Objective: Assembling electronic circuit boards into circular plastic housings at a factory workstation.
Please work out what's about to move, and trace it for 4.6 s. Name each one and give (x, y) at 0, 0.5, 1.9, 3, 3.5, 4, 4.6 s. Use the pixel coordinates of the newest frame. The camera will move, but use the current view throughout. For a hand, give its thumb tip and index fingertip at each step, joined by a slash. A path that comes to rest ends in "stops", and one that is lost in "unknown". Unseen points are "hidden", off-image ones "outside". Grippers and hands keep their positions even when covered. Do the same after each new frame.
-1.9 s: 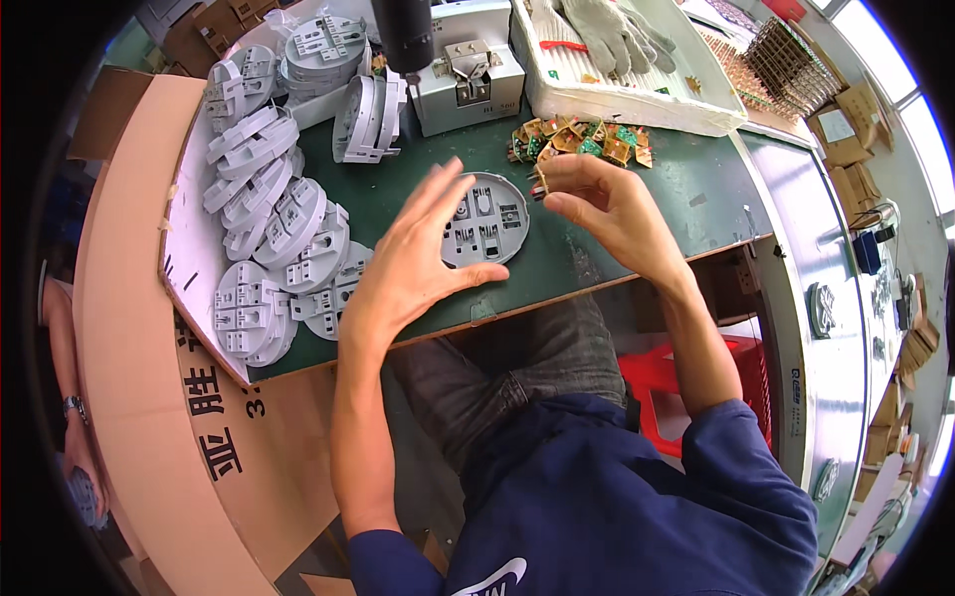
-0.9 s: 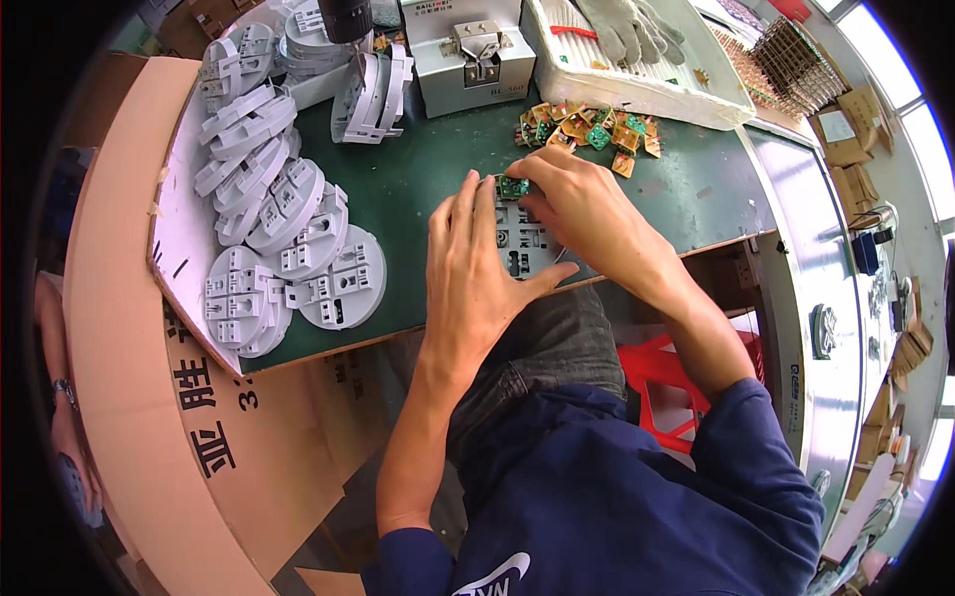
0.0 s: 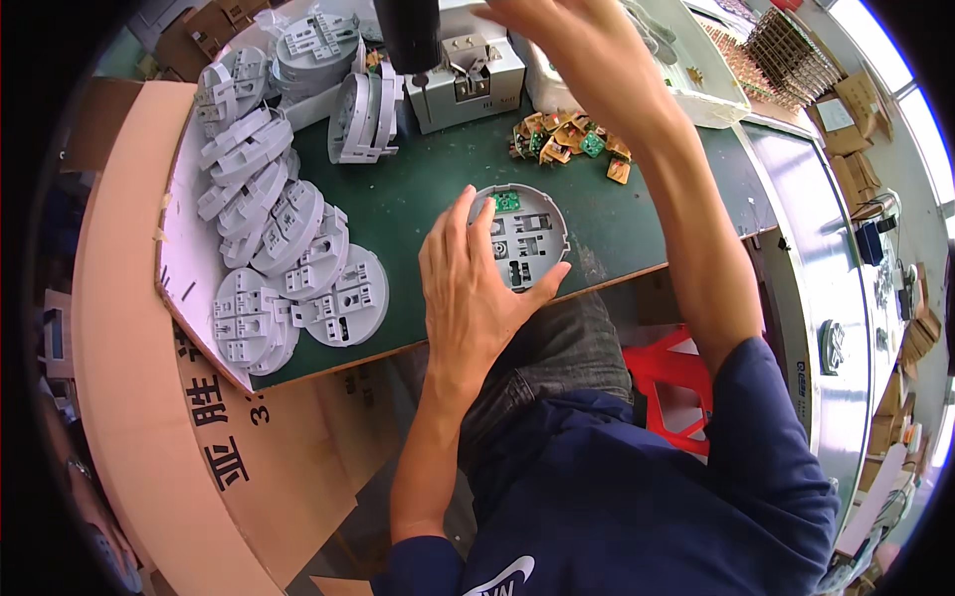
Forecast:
round grey plastic housing: (516, 238) (498, 232) (501, 227) (493, 230) (578, 186) (823, 261) (826, 361)
round grey plastic housing: (369, 116) (369, 116) (369, 116) (347, 121) (411, 199) (472, 226) (487, 220)
black electric screwdriver: (409, 33) (476, 6) (477, 81) outside stops
left hand: (552, 265)/(486, 198) (544, 255)/(464, 201) (549, 250)/(465, 197) (360, 145)/(343, 142) (459, 244)/(449, 226) (500, 288)/(472, 182) (513, 268)/(458, 213)
right hand: outside outside (408, 51)/(436, 63) (441, 97)/(479, 16) (605, 216)/(602, 186) (839, 258)/(840, 256) (602, 171)/(638, 159)

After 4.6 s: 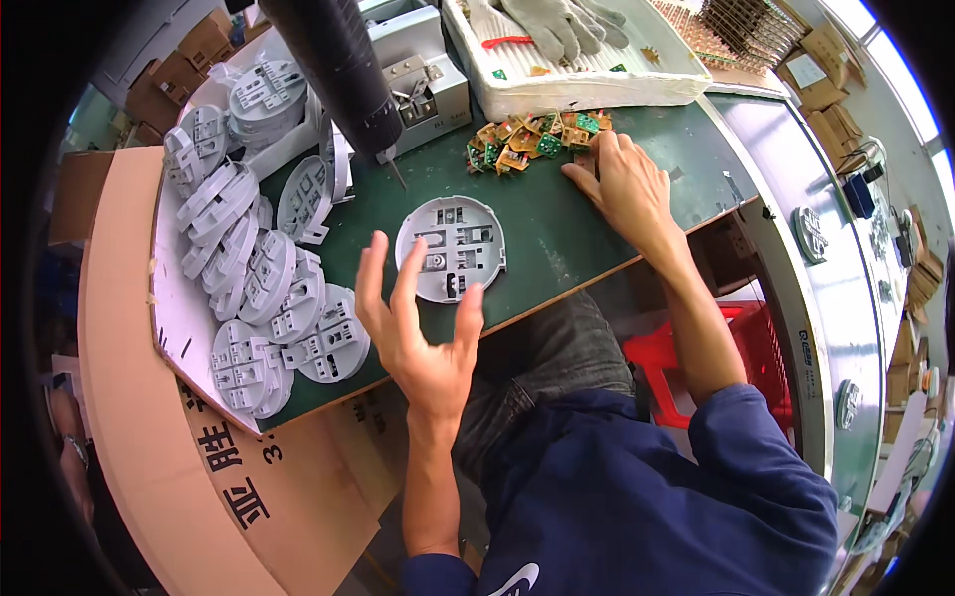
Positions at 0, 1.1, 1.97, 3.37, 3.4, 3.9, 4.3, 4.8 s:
small green circuit board: hidden (529, 188) (535, 244) (499, 191) (492, 190) (440, 206) (442, 211) (438, 215)
left hand: (480, 288)/(416, 243) (510, 196)/(537, 188) (515, 259)/(514, 239) (477, 269)/(423, 218) (477, 271)/(411, 211) (499, 271)/(419, 215) stops
right hand: (564, 171)/(599, 152) (531, 211)/(524, 159) (540, 267)/(517, 225) (513, 215)/(494, 180) (507, 208)/(489, 175) (460, 212)/(443, 186) (463, 212)/(447, 190) (452, 174)/(433, 159)

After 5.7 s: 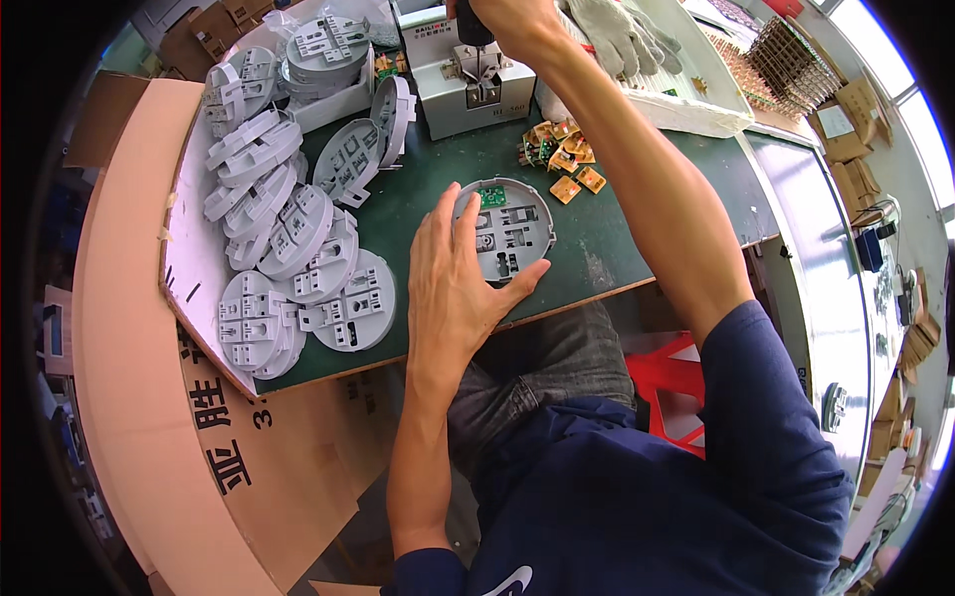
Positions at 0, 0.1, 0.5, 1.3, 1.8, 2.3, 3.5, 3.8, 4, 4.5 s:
round grey plastic housing: (501, 229) (502, 229) (504, 229) (503, 228) (840, 284) stops
round grey plastic housing: (392, 121) (392, 121) (392, 121) (392, 121) (392, 121) (404, 132) (512, 233) (502, 233) stops
black electric screwdriver: (475, 21) (482, 27) (515, 79) (486, 90) (481, 66) (440, 23) stops
left hand: (539, 264)/(469, 198) (540, 263)/(470, 199) (540, 261)/(470, 196) (540, 262)/(471, 198) (504, 242)/(429, 180) (414, 163)/(389, 164) (505, 293)/(513, 274) (562, 268)/(553, 201) (514, 290)/(512, 219) (558, 251)/(528, 199)
right hand: outside outside (454, 59)/(446, 15) (426, 91)/(420, 62) (415, 47)/(444, 56) (494, 276)/(470, 190) (716, 206)/(707, 181) (586, 194)/(600, 160) (587, 191)/(597, 172) (594, 201)/(590, 161)

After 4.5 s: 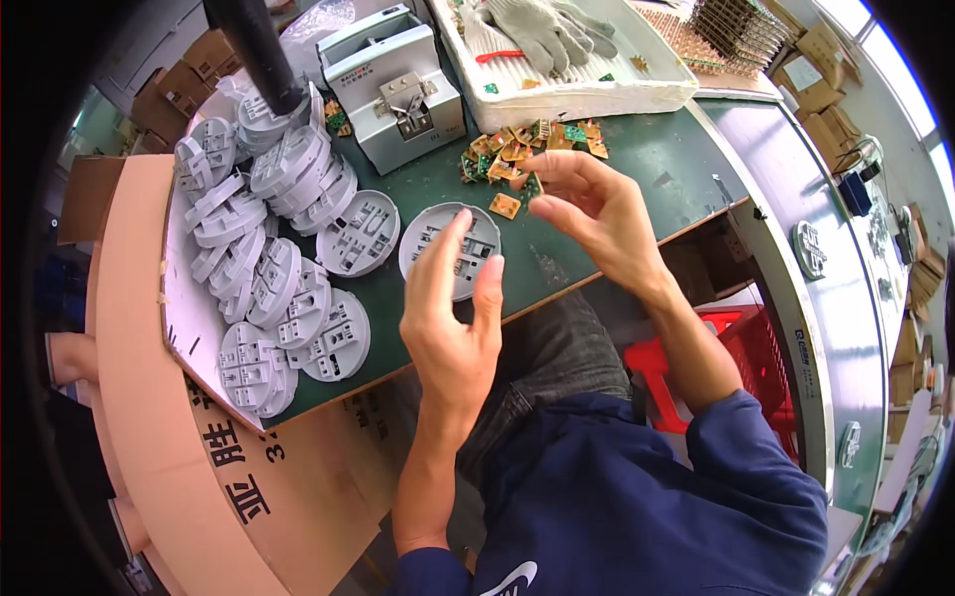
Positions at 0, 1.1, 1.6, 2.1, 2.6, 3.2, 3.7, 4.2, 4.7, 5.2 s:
round grey plastic housing: (449, 250) (449, 250) (449, 250) (449, 250) (449, 250) (449, 250) (459, 247) (464, 248) stops
small green circuit board: (530, 189) (517, 253) (528, 250) (518, 193) (513, 225) (503, 232) (476, 197) (455, 210) (455, 214) (458, 218)
left hand: (500, 259)/(465, 215) (498, 269)/(496, 250) (503, 267)/(501, 248) (476, 290)/(451, 247) (505, 259)/(490, 249) (509, 262)/(487, 255) (504, 280)/(457, 246) (518, 279)/(439, 226) (518, 264)/(443, 220) (519, 262)/(441, 217)
right hand: (531, 204)/(522, 165) (522, 274)/(502, 235) (536, 268)/(503, 235) (534, 203)/(504, 188) (526, 243)/(494, 204) (512, 250)/(487, 215) (490, 210)/(485, 190) (472, 216)/(461, 191) (480, 220)/(465, 197) (493, 210)/(464, 188)

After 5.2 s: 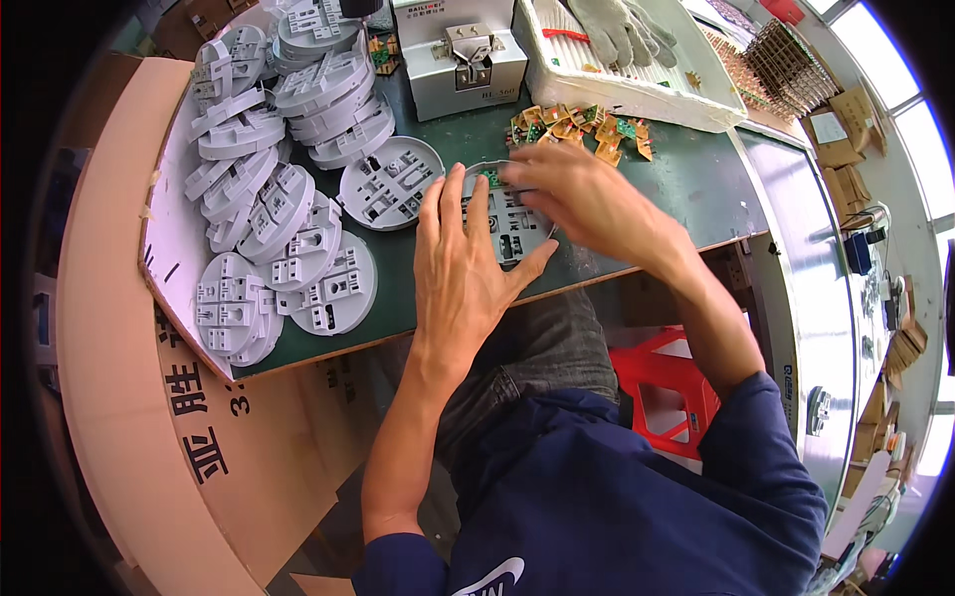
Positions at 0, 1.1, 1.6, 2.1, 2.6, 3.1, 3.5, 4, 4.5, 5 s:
round grey plastic housing: (503, 215) (517, 221) (513, 222) (513, 223) (509, 224) (506, 223) (540, 208) (802, 250) (817, 316) (817, 316)
round grey plastic housing: (391, 182) (391, 182) (391, 182) (391, 182) (391, 182) (402, 186) (419, 196) (460, 194) (474, 205) (471, 206)
black electric screwdriver: (360, 9) (484, 6) (549, 73) (523, 80) (494, 72) (344, 25) stops
small green circuit board: (492, 179) (492, 179) (492, 179) (492, 179) (492, 179) (492, 179) (525, 180) hidden hidden hidden
left hand: (547, 244)/(475, 181) (548, 253)/(489, 189) (548, 253)/(481, 189) (546, 255)/(481, 188) (548, 254)/(481, 190) (421, 231)/(415, 206) (422, 252)/(414, 214) (464, 254)/(447, 199) (476, 264)/(455, 228) (557, 203)/(537, 175)
right hand: (533, 185)/(509, 155) outside (504, 3)/outside (466, 39)/(490, 55) (426, 19)/(448, 32) (469, 92)/(483, 21) (559, 264)/(552, 232) (824, 261)/(819, 255) (608, 160)/(624, 136) (579, 204)/(586, 150)

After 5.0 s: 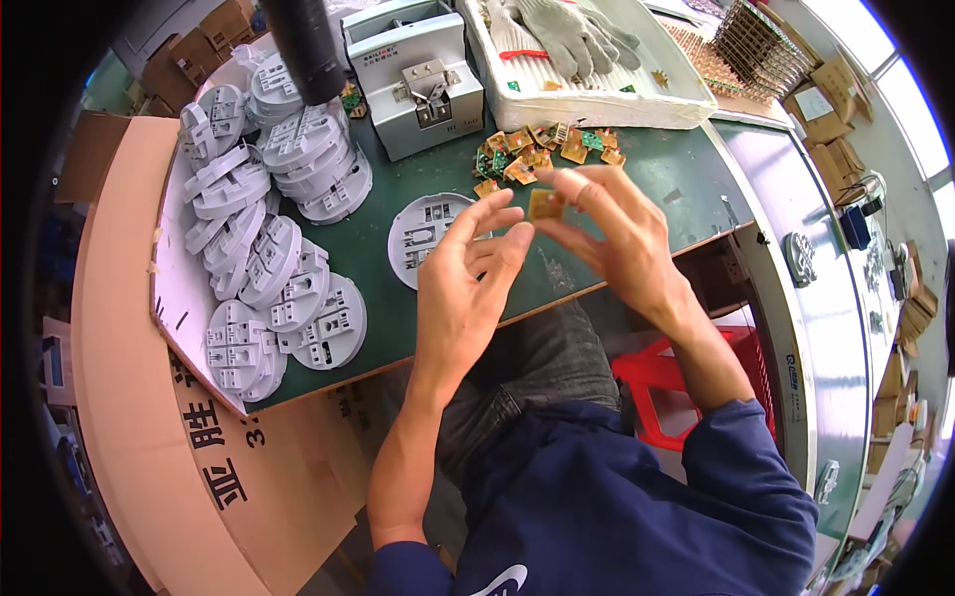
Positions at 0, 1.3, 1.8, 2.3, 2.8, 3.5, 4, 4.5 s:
small green circuit board: (546, 204) (536, 242) (481, 193) (439, 206) stops
left hand: (520, 227)/(502, 200) (513, 264)/(510, 242) (480, 275)/(414, 211) (487, 272)/(416, 214) (488, 273)/(424, 217) (487, 272)/(423, 216) (489, 270)/(420, 217) (497, 270)/(416, 215)
right hand: (545, 223)/(540, 172) (538, 259)/(513, 222) (496, 209)/(484, 179) (450, 213)/(442, 185) (468, 221)/(446, 194) (491, 233)/(451, 203) (461, 186)/(438, 154) (445, 12)/outside

